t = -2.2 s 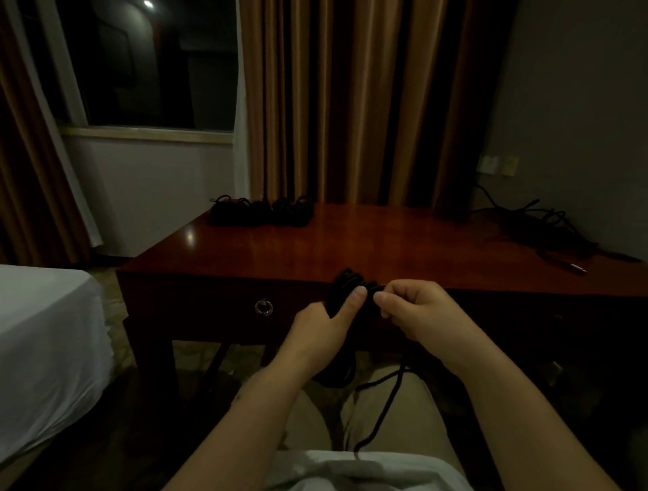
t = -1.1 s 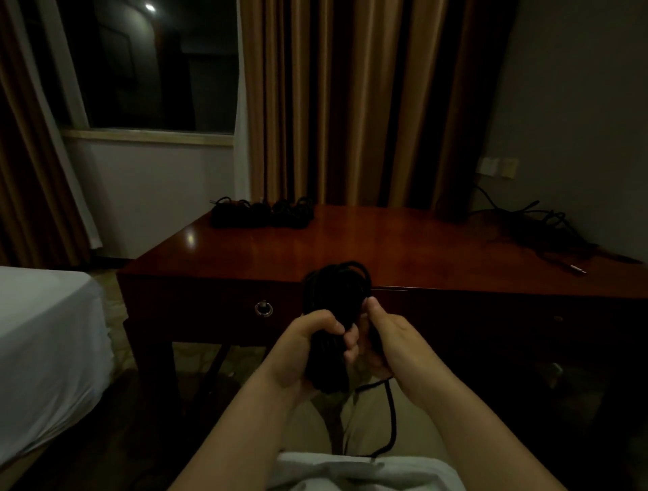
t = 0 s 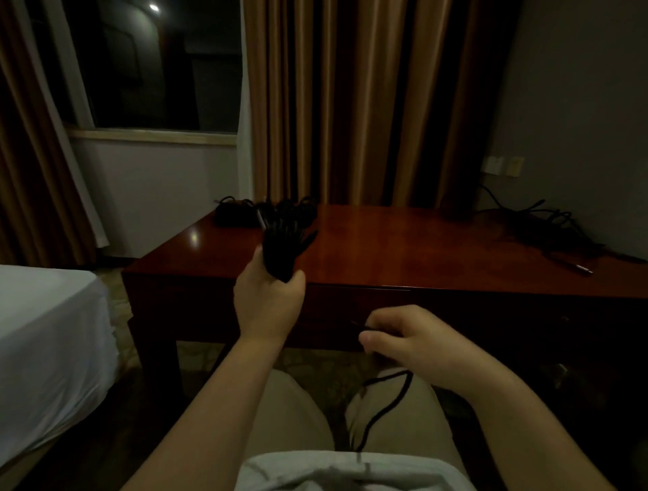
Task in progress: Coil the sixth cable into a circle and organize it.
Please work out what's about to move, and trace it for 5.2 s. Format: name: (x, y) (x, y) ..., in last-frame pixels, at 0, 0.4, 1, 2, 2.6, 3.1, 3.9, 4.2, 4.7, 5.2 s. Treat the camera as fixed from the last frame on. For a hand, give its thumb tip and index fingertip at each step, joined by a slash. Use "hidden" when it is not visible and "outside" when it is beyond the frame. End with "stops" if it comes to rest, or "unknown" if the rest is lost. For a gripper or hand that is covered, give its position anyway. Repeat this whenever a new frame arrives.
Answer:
black cable with metal plugs: (281, 255) (343, 328) (314, 312) (262, 238) (326, 331) (322, 313) (259, 224) (295, 235) (308, 260) (350, 296)
left hand: (292, 269)/(291, 269) (379, 301)/(371, 319) (328, 324)/(319, 317) (281, 242)/(279, 249) (359, 290)/(352, 317) (335, 312)/(341, 313) (278, 219)/(277, 221) (310, 246)/(308, 245) (322, 274)/(314, 277) (371, 295)/(379, 285)
right hand: (352, 331)/(354, 346) (367, 285)/(373, 314) (396, 277)/(393, 309) (331, 341)/(326, 360) (366, 295)/(373, 321) (360, 306)/(351, 335) (320, 298)/(332, 332) (333, 334)/(349, 353) (355, 271)/(352, 300) (385, 231)/(384, 257)

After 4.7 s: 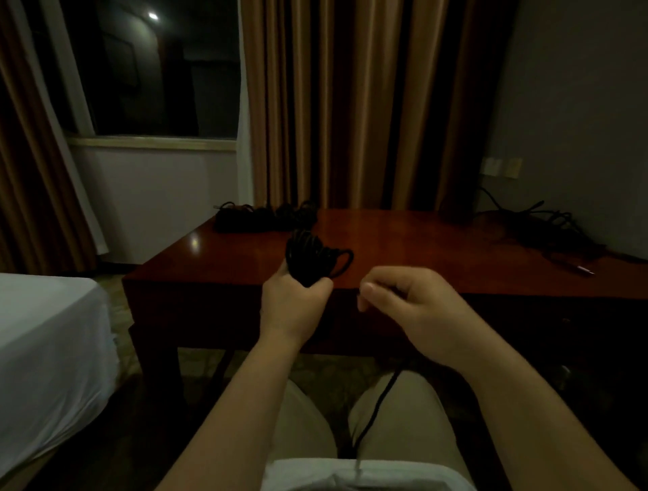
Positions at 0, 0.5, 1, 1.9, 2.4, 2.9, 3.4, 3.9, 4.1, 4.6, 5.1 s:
black cable with metal plugs: (309, 266) (350, 302) (340, 301) (347, 336) (368, 352) (378, 341) (401, 339) (389, 373) (391, 362) (362, 314) (329, 301)
left hand: (322, 279)/(314, 283) (372, 301)/(380, 290) (358, 298)/(375, 278) (391, 329)/(386, 314) (386, 358)/(405, 340) (408, 350)/(402, 333) (395, 369)/(400, 354) (421, 366)/(420, 353) (414, 386)/(431, 375) (374, 347)/(373, 335) (343, 320)/(332, 310)
right hand: (356, 278)/(353, 307) (385, 237)/(385, 262) (360, 284)/(348, 328) (365, 288)/(367, 279) (353, 292)/(342, 266) (368, 277)/(368, 284) (400, 262)/(394, 270) (376, 285)/(370, 299) (374, 269)/(371, 288) (385, 272)/(372, 281) (413, 270)/(402, 311)

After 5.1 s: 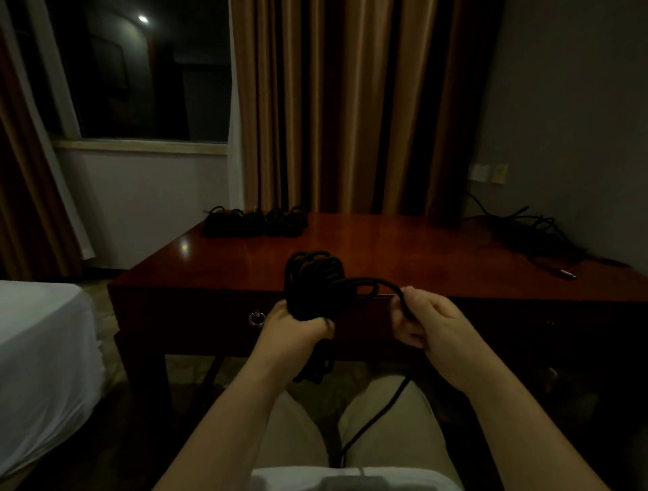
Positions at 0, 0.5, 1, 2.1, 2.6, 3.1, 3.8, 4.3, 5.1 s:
black cable with metal plugs: (316, 306) (303, 295) (263, 260) (352, 359) (362, 362) (320, 334) (382, 331) (324, 314) (406, 316)
left hand: (331, 325)/(319, 315) (332, 314)/(341, 297) (292, 266)/(291, 266) (368, 387)/(378, 363) (365, 412)/(353, 393) (315, 366)/(305, 358) (368, 374)/(370, 286) (326, 335)/(323, 311) (413, 370)/(404, 296)
right hand: (398, 275)/(388, 315) (330, 315)/(317, 347) (316, 357)/(307, 391) (334, 313)/(336, 308) (355, 295)/(360, 313) (382, 303)/(387, 330) (370, 352)/(377, 355) (338, 356)/(346, 381) (391, 302)/(398, 331)

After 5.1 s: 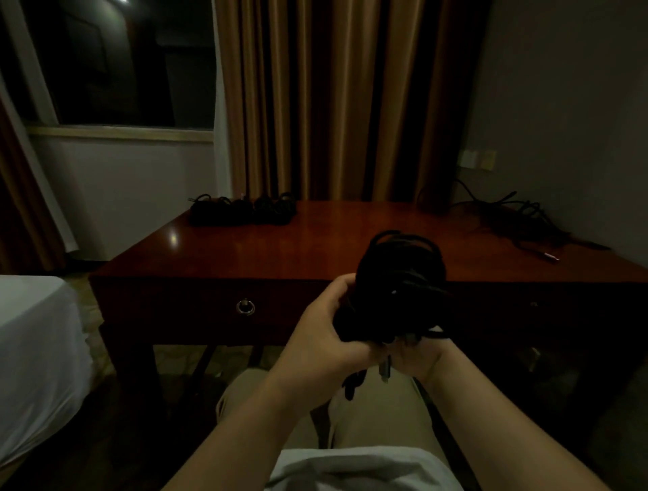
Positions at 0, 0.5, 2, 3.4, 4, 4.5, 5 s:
black cable with metal plugs: (390, 299) (349, 304) (330, 315) (359, 343) (362, 350) (359, 344) (347, 336)
left hand: (396, 351)/(388, 279) (367, 336)/(352, 294) (332, 296)/(329, 288) (337, 347)/(359, 316) (335, 321)/(343, 309) (329, 331)/(345, 312) (317, 321)/(331, 319)
right hand: (375, 285)/(382, 313) (352, 292)/(336, 282) (353, 317)/(343, 308) (351, 313)/(333, 316) (353, 312)/(309, 331) (357, 329)/(332, 339) (346, 352)/(322, 308)

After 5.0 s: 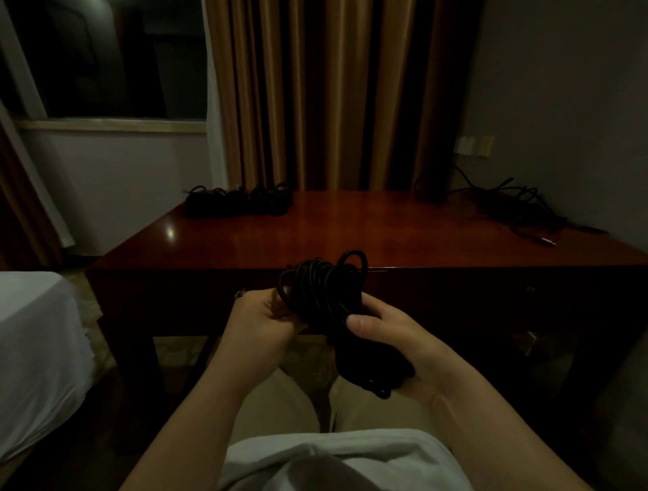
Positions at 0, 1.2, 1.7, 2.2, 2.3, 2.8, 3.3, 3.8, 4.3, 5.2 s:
black cable with metal plugs: (344, 322) (313, 307) (326, 318) (329, 297) (329, 295) (348, 333) (344, 330) (333, 331) (348, 311) (335, 296)
left hand: (313, 308)/(327, 305) (308, 257)/(300, 275) (328, 267)/(321, 273) (338, 261)/(321, 257) (337, 256)/(322, 253) (363, 268)/(364, 269) (349, 278)/(342, 273) (313, 275)/(332, 275) (378, 338)/(363, 306) (343, 298)/(357, 293)
right hand: (342, 337)/(319, 295) (315, 309)/(312, 311) (324, 301)/(328, 296) (303, 334)/(321, 305) (305, 329)/(322, 298) (349, 334)/(306, 331) (369, 308)/(312, 331) (352, 309)/(304, 332) (360, 310)/(351, 314) (358, 276)/(346, 284)

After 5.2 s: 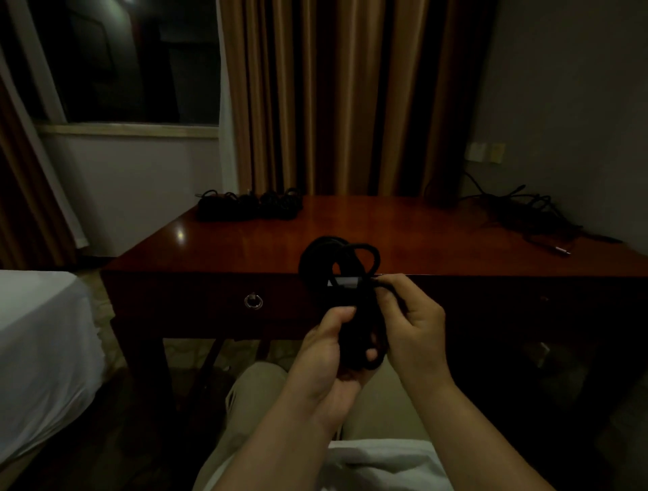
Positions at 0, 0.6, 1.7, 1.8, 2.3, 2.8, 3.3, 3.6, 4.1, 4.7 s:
black cable with metal plugs: (347, 302) (393, 364) (290, 287) (293, 287) (281, 288) (323, 282) (363, 344) (331, 311) (353, 299) (351, 345)
left hand: (355, 304)/(370, 299) (380, 387)/(380, 367) (295, 296)/(321, 288) (302, 298)/(324, 291) (302, 296)/(318, 292) (334, 307)/(323, 286) (384, 374)/(397, 347) (335, 346)/(330, 339) (339, 329)/(346, 305) (326, 342)/(337, 326)
right hand: (371, 282)/(359, 290) (404, 250)/(393, 254) (348, 299)/(322, 252) (333, 306)/(312, 263) (370, 287)/(374, 275) (333, 292)/(370, 208) (350, 269)/(341, 275) (369, 270)/(349, 290) (372, 271)/(381, 290) (339, 316)/(349, 320)

